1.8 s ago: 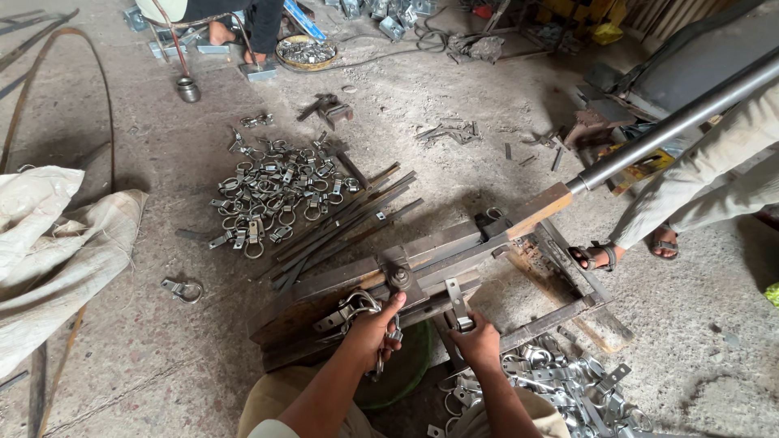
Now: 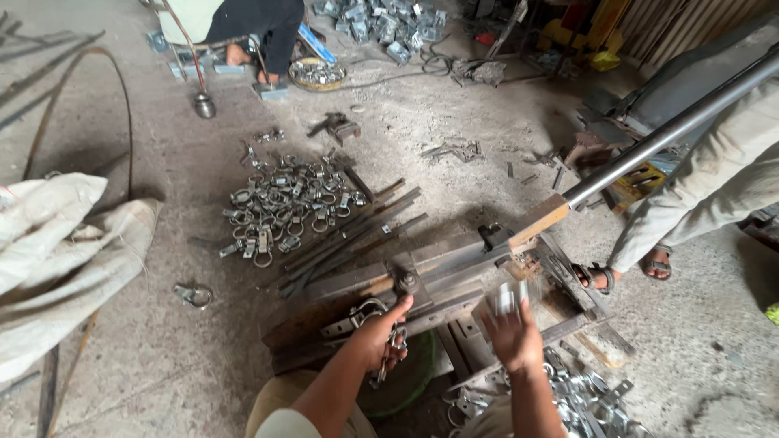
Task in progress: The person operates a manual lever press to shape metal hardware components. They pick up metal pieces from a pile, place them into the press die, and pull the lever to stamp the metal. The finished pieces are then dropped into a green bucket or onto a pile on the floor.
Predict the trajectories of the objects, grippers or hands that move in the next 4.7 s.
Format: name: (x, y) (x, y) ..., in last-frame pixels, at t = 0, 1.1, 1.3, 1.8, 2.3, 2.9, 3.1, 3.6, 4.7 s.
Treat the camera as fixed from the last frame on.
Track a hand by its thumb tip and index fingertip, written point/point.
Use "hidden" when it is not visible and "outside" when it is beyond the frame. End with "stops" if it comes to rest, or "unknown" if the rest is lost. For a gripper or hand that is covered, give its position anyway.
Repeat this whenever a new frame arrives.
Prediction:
bunch of metal ring clamps: (375, 331) (375, 330) (377, 331) (379, 330) (379, 329) (378, 328) (378, 328) (379, 327) (403, 344)
metal ring clamp with strap: hidden (459, 315) (442, 321) (435, 327) (440, 325) (452, 313) (435, 316) (429, 318) (474, 163)
left hand: (409, 296)/(403, 322) (407, 293)/(399, 317) (409, 292)/(401, 316) (411, 293)/(407, 318) (409, 293)/(406, 317) (407, 292)/(402, 318) (407, 293)/(404, 319) (407, 292)/(405, 319) (404, 286)/(418, 334)
right hand: (519, 299)/(521, 304) (450, 331)/(469, 311) (434, 337)/(449, 308) (425, 344)/(438, 310) (431, 341)/(446, 319) (440, 326)/(458, 311) (425, 325)/(441, 305) (418, 327)/(435, 309) (491, 272)/(498, 256)

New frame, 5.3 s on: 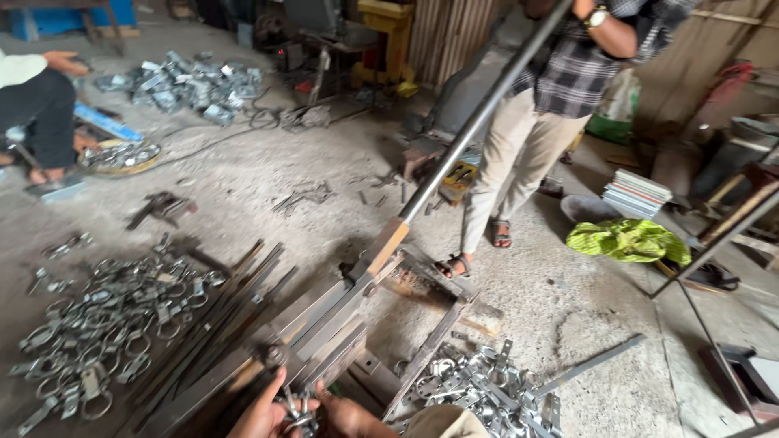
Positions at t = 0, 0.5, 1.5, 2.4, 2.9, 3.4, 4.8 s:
bunch of metal ring clamps: (296, 416) (295, 419) (292, 427) (284, 435) (296, 419) hidden (283, 425)
metal ring clamp with strap: hidden (367, 377) (327, 398) (332, 397) (345, 392) (357, 387) (329, 387)
right hand: (318, 376)/(294, 402) (344, 383)/(367, 352) (326, 421)/(332, 383) (330, 421)/(337, 388) (329, 432)/(326, 402) (348, 406)/(357, 378) (324, 407)/(335, 375)

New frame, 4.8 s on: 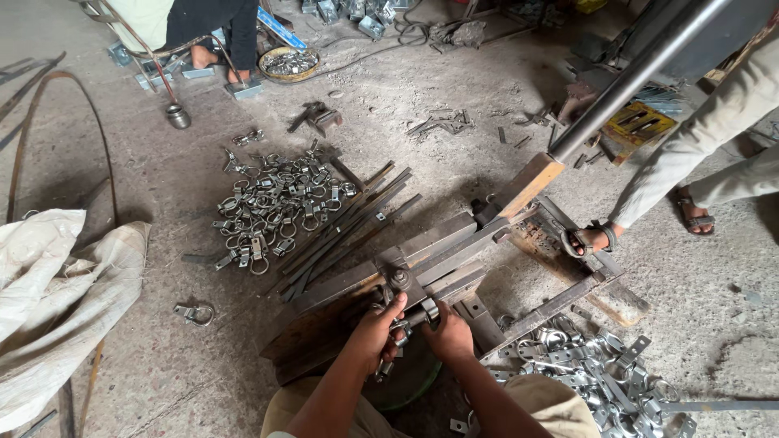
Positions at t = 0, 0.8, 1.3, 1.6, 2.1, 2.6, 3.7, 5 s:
bunch of metal ring clamps: (389, 331) (399, 344) (392, 349) (390, 351) (393, 359) (381, 337) stops
metal ring clamp with strap: (431, 311) (382, 121) hidden hidden hidden hidden hidden hidden
metal ring clamp with strap: hidden hidden hidden hidden (430, 351) (463, 344) (424, 326) (448, 305)
left hand: (400, 293)/(400, 317) (401, 289)/(423, 335) (401, 292)/(422, 338) (401, 291)/(422, 339) (403, 294)/(418, 341) (395, 301)/(393, 331) (386, 298)/(387, 330) (381, 296)/(384, 329)
right hand: (423, 326)/(438, 302) (454, 300)/(443, 312) (416, 321)/(396, 324) (424, 325)/(402, 323) (414, 333)/(405, 337) (464, 331)/(455, 323) (419, 350)/(427, 309) (435, 322)/(454, 305)

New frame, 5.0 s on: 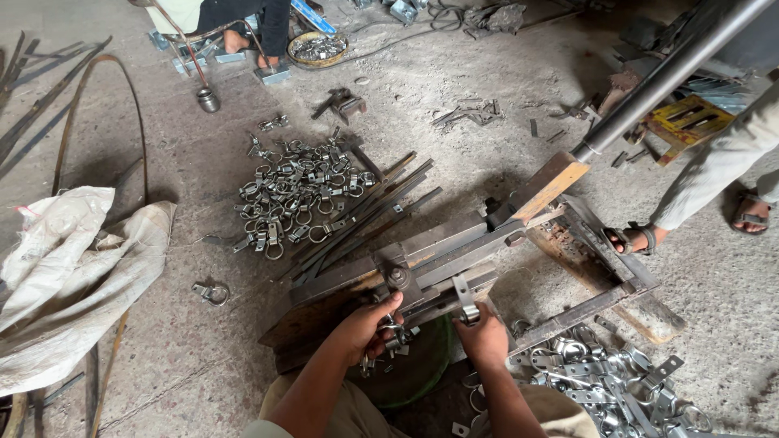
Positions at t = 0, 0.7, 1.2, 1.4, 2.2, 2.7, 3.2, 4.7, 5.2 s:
metal ring clamp with strap: (466, 304) (435, 315) (480, 327) (512, 333) hidden hidden hidden hidden hidden
metal ring clamp with strap: hidden hidden hidden hidden (416, 341) (490, 324) (450, 326) (483, 308) (486, 306)
left hand: (396, 292)/(398, 325) (396, 296)/(397, 329) (400, 293)/(399, 325) (400, 289)/(411, 333) (406, 278)/(412, 332) (405, 288)/(399, 327) (404, 294)/(402, 328) (403, 287)/(404, 320) (404, 290)/(403, 320)
right hand: (452, 320)/(473, 304) (420, 327)/(442, 306) (458, 334)/(476, 343) (522, 302)/(520, 316) (437, 310)/(412, 314) (493, 321)/(493, 310) (446, 345)/(450, 312) (471, 320)/(479, 305) (471, 319)/(489, 298)

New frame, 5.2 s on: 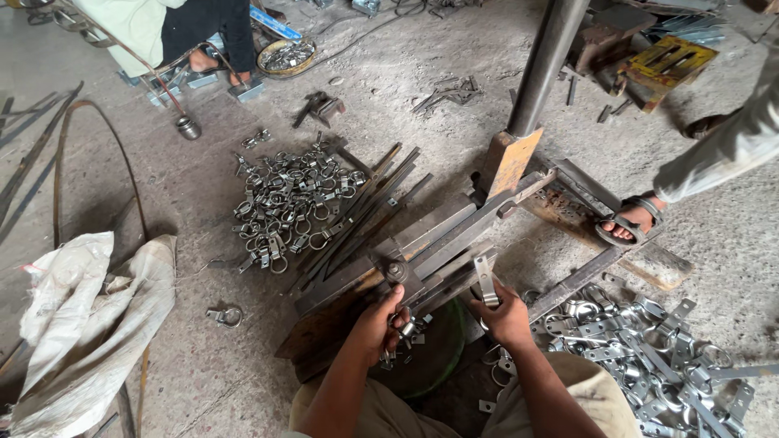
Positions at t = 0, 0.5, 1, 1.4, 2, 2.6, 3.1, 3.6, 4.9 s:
metal ring clamp with strap: (486, 286) (451, 291) (443, 298) (444, 297) (462, 168) hidden hidden hidden hidden
metal ring clamp with strap: hidden hidden hidden hidden hidden (419, 340) (492, 307) (456, 298) (477, 295)
left hand: (398, 286)/(402, 315) (398, 286)/(403, 316) (397, 288)/(403, 317) (396, 287)/(403, 314) (399, 283)/(413, 313) (402, 290)/(409, 320) (383, 285)/(366, 272) (400, 281)/(395, 266) (396, 278)/(389, 266)
right hand: (473, 301)/(488, 277) (439, 309)/(455, 284) (432, 313)/(447, 287) (434, 311)/(448, 288) (487, 254)/(505, 218) (436, 322)/(411, 333) (494, 295)/(481, 287) (453, 319)/(465, 291) (469, 315)/(488, 293)

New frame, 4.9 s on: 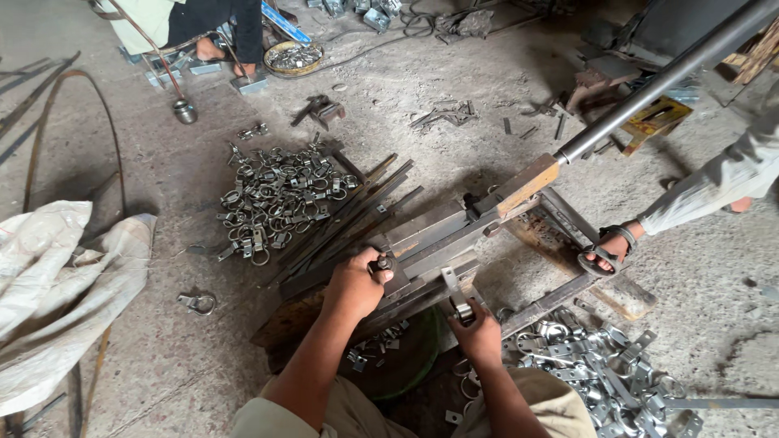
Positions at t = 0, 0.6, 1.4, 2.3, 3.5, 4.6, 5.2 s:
metal ring clamp with strap: (459, 301) (435, 296) (428, 304) (314, 88) hidden hidden hidden
metal ring clamp with strap: hidden hidden hidden hidden (453, 301) (444, 309) (468, 290)
left hand: (390, 271)/(383, 259) (392, 272)/(385, 259) (393, 276)/(386, 260) (421, 308)/(400, 281) (415, 255)/(405, 225) (413, 251)/(407, 225) (409, 250)/(406, 226)
right hand: (450, 319)/(470, 299) (426, 312)/(440, 288) (419, 314)/(432, 291) (432, 325)/(407, 358) (447, 328)/(461, 295) (438, 327)/(448, 299) (461, 313)/(476, 292)

